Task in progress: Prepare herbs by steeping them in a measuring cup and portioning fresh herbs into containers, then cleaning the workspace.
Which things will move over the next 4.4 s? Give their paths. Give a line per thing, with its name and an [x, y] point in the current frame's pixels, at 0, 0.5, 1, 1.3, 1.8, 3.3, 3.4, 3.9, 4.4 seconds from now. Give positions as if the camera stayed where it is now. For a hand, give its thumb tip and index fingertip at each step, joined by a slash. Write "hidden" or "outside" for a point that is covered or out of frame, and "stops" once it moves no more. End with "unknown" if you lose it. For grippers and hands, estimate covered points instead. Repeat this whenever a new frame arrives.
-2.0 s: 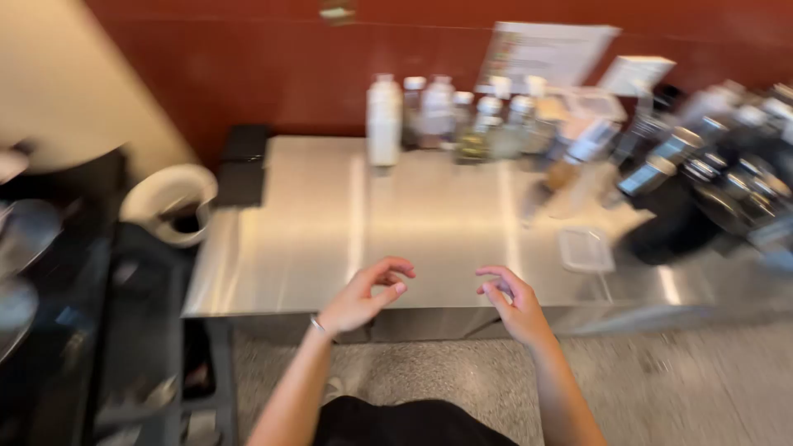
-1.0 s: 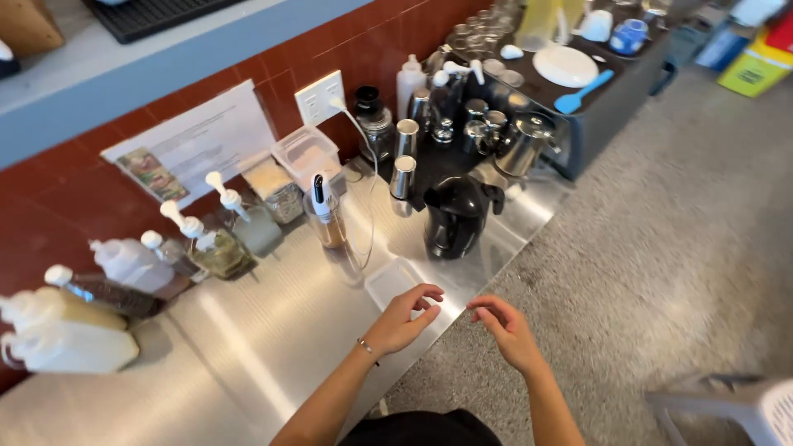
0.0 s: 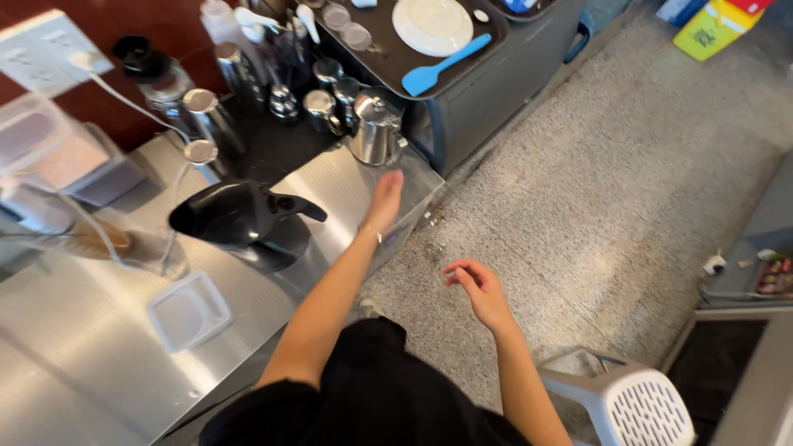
left hand: [398, 175]/[401, 175] [389, 133]/[401, 156] [388, 157]/[378, 160] [422, 148]/[404, 144] [481, 121]/[476, 112] [374, 211]/[362, 208] [361, 217]/[351, 214] [403, 163]/[386, 144] [456, 26]/[433, 2]
right hand: [458, 274]/[448, 273] [480, 216]/[470, 216] [527, 156]/[520, 160] [552, 135]/[544, 139] [564, 134]/[555, 137] [419, 155]/[413, 164] [413, 156]/[407, 165] [436, 103]/[426, 111] outside

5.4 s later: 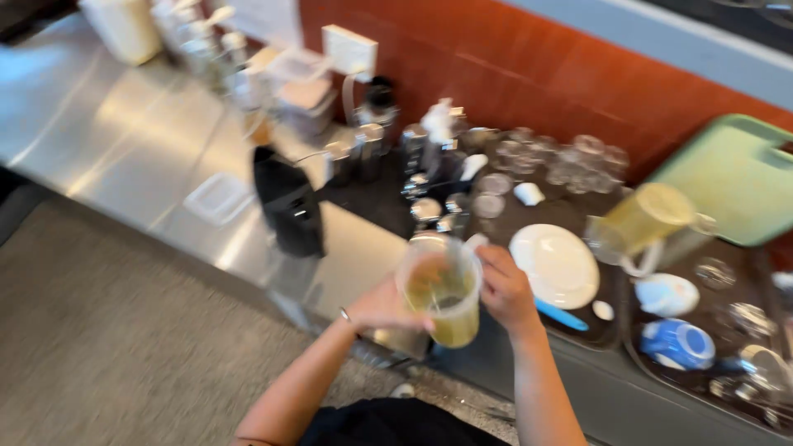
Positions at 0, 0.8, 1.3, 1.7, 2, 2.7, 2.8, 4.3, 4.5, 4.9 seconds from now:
yellowish plastic measuring pitcher: [444, 291] [128, 276] [88, 153] [112, 120] stops
left hand: [432, 329]/[442, 259] [106, 276]/[115, 249] [82, 173]/[64, 154] [81, 137]/[87, 124] [33, 102]/[47, 92] outside outside outside outside outside
right hand: [482, 271]/[478, 260] [166, 270]/[171, 232] [148, 157]/[152, 170] [176, 147]/[176, 155] [160, 121]/[168, 116] outside outside outside unknown

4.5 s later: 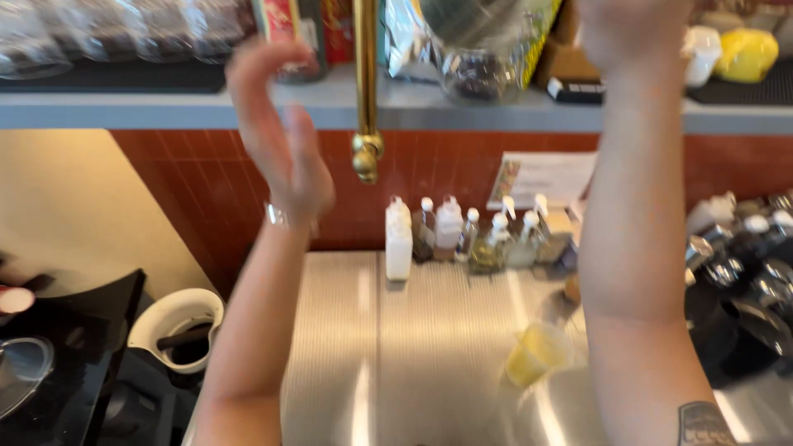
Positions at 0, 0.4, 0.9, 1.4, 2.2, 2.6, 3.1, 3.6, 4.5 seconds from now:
clear jar of dried herbs: [425, 96] [508, 344] [545, 398] [540, 383] [529, 377] [547, 360] [550, 351] stops
gold metal jar lid: [465, 51] [547, 326] [587, 383] [586, 372] [634, 362] [662, 387] [670, 403] [669, 398] [662, 393]
left hand: [313, 121]/[296, 50] [518, 384]/[496, 309] [535, 444]/[530, 381] [545, 425]/[528, 359] [526, 406]/[520, 354] [526, 385]/[545, 334] [524, 376]/[548, 326] stops

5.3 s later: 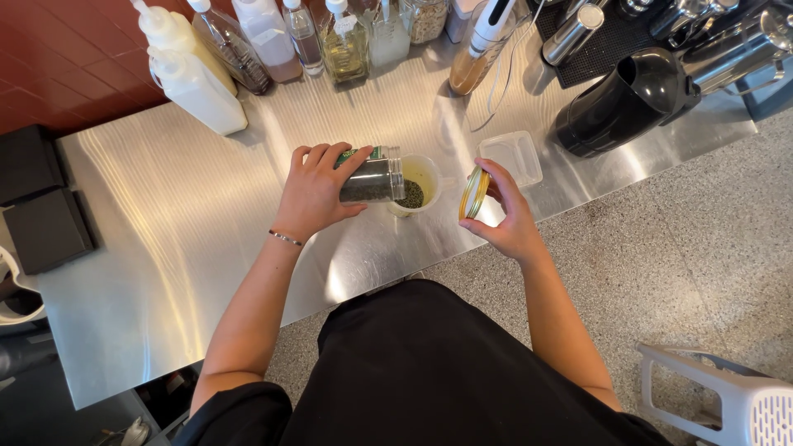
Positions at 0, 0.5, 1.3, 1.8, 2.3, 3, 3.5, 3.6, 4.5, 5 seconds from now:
clear jar of dried herbs: [368, 176] [372, 182] [396, 236] [390, 251] [379, 201] [392, 282] [407, 226] [408, 245] [408, 215] [385, 217]
gold metal jar lid: [473, 195] [471, 188] [417, 205] [419, 215] [398, 174] [410, 232] [423, 179] [432, 196] [420, 174] [411, 190]
left hand: [361, 211]/[369, 149] [367, 215]/[359, 154] [370, 234]/[409, 200] [378, 253]/[413, 212] [397, 235]/[389, 178] [360, 247]/[435, 221] [428, 252]/[407, 183] [419, 258]/[422, 199] [424, 228]/[420, 177] [397, 227]/[397, 160]
right hand: [459, 224]/[480, 162] [460, 219]/[484, 158] [428, 241]/[386, 192] [427, 244]/[385, 204] [390, 199]/[368, 166] [443, 260]/[385, 241] [413, 197]/[393, 163] [423, 209]/[397, 172] [410, 197]/[385, 175] [409, 213]/[381, 156]

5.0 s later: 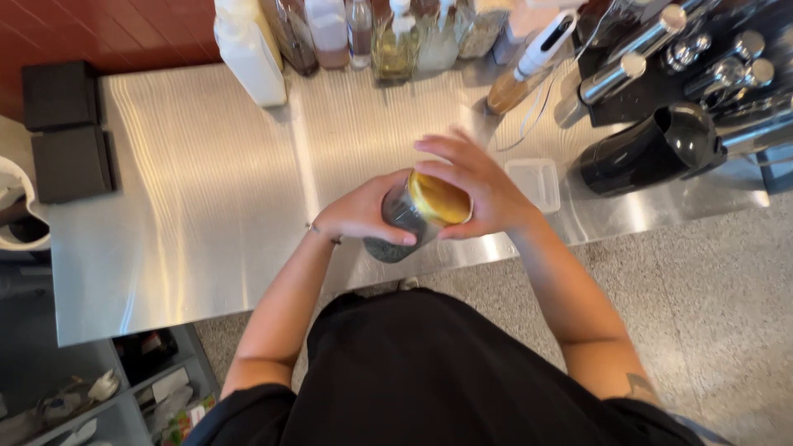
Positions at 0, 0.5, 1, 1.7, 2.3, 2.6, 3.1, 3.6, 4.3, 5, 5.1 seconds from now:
yellowish plastic measuring pitcher: [424, 181] [424, 181] [448, 183] [436, 192] [453, 223] stops
clear jar of dried herbs: [404, 221] [361, 183] [330, 194] [359, 211] [420, 195] [397, 236] [394, 212] [406, 209] [402, 196] [407, 190] [410, 190]
gold metal jar lid: [439, 198] [366, 161] [329, 177] [367, 194] [443, 178] [434, 206] [442, 200] [503, 175] [482, 195] stops
left hand: [415, 231]/[424, 169] [386, 211]/[347, 150] [357, 208]/[315, 168] [378, 232]/[349, 180] [433, 224]/[417, 157] [405, 230]/[422, 202] [412, 239]/[421, 193] [398, 234]/[415, 172] [387, 224]/[408, 165] [396, 219]/[415, 160] [397, 218]/[417, 159]
right hand: [432, 220]/[417, 161] [470, 174]/[474, 148] [470, 193]/[486, 209] [462, 194]/[478, 197] [429, 182]/[454, 156] [430, 208]/[433, 162] [429, 225]/[432, 183] [482, 205]/[506, 142] [464, 226]/[483, 162] [468, 227]/[489, 160] [468, 226]/[489, 160]

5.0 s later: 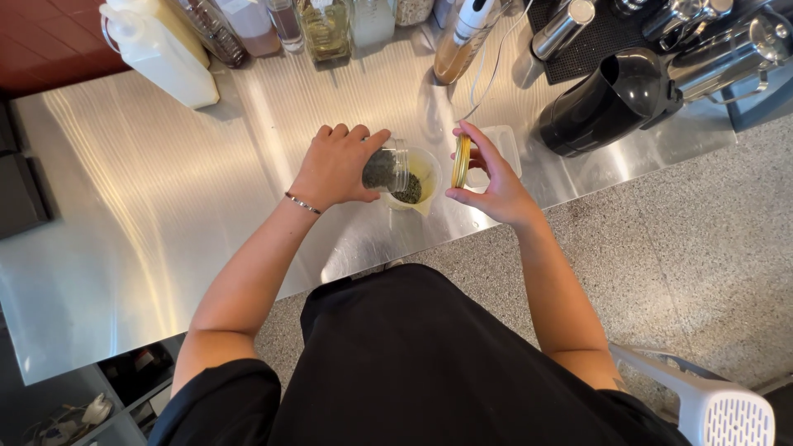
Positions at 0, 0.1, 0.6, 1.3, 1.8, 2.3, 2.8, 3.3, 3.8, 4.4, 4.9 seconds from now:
clear jar of dried herbs: [382, 167] [385, 167] [384, 172] [384, 175] [391, 203] [390, 226] [391, 248] [397, 275] [407, 205] [408, 285] [402, 213]
gold metal jar lid: [461, 162] [461, 165] [461, 173] [444, 156] [402, 165] [411, 168] [425, 204] [431, 216] [416, 176] [447, 244] [422, 174]
left hand: [375, 199]/[385, 135] [376, 198]/[387, 134] [373, 203]/[389, 140] [388, 204]/[381, 143] [384, 199]/[410, 162] [353, 179]/[435, 200] [403, 241]/[413, 188] [374, 218]/[455, 252] [430, 232]/[398, 175] [403, 249]/[447, 206] [428, 224]/[403, 159]
right hand: [447, 197]/[460, 125] [447, 197]/[460, 125] [447, 206]/[463, 135] [440, 186]/[446, 123] [401, 180]/[375, 136] [430, 190]/[377, 165] [418, 200]/[401, 176] [449, 254]/[409, 224] [403, 183]/[395, 164] [460, 271]/[422, 250] [408, 181]/[395, 160]

